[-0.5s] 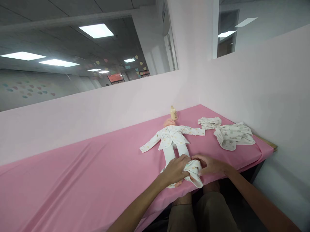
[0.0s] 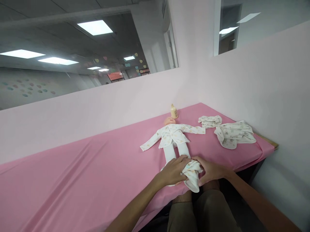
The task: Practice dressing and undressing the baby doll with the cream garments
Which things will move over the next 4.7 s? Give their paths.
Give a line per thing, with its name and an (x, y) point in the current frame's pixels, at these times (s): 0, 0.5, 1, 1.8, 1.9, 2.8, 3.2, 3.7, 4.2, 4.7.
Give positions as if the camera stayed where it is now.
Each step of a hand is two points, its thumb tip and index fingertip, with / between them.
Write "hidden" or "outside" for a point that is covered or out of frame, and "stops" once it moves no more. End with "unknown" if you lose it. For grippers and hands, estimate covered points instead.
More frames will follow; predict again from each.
cream patterned baby pants: (190, 172) (188, 171) (190, 171) (188, 172) (189, 172) (188, 169) (190, 168) (190, 167) (183, 169) (179, 172)
left hand: (185, 178)/(193, 163) (186, 179)/(193, 164) (188, 178)/(194, 164) (186, 175)/(190, 169) (186, 175)/(190, 170) (186, 173)/(190, 166) (185, 174)/(193, 162) (183, 171)/(191, 163) (179, 171)/(180, 165) (168, 164)/(168, 164)
right hand: (201, 185)/(190, 160) (192, 175)/(190, 164) (198, 173)/(189, 162) (189, 182)/(185, 161) (190, 182)/(185, 162) (193, 173)/(194, 168) (192, 175)/(193, 167) (197, 164)/(192, 166) (195, 163)/(192, 158) (186, 164)/(185, 164)

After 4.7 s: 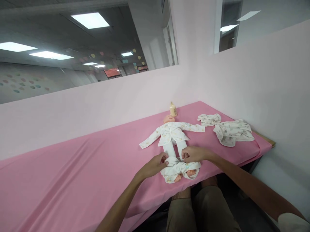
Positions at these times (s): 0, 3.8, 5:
cream patterned baby pants: (179, 169) (180, 162) (180, 163)
right hand: (186, 161)/(185, 162) (186, 149)/(188, 148) (166, 153)/(171, 151)

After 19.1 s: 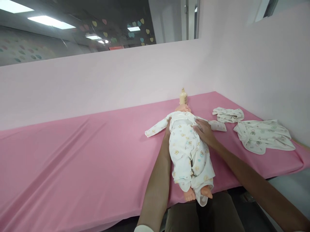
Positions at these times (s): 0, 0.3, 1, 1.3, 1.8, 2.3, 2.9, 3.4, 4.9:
cream patterned baby pants: (190, 153) (189, 152) (187, 153) (187, 155) (190, 159) (192, 163) (193, 160) stops
right hand: (194, 127)/(193, 122) (191, 130)/(193, 122) (200, 124)/(195, 125) (193, 129)/(191, 132) (193, 131)/(192, 134) (193, 131)/(198, 139) (199, 123)/(206, 114) (198, 123)/(200, 116) (197, 124)/(199, 130)

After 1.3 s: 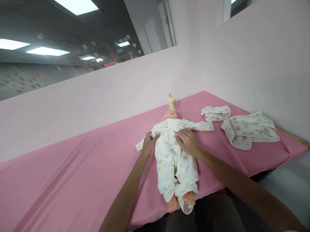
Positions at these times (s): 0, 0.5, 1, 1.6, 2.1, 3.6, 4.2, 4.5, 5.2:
cream patterned baby pants: (176, 162) (178, 166) (180, 169) (182, 166) stops
left hand: (160, 134)/(157, 132) (162, 147)/(166, 146) (167, 144)/(168, 149) (166, 145)/(161, 136) (166, 144)/(164, 135) stops
right hand: (176, 135)/(175, 138) (176, 137)/(176, 140) (176, 137)/(181, 144) (183, 127)/(191, 117) (183, 127)/(187, 120) (182, 128)/(186, 134) stops

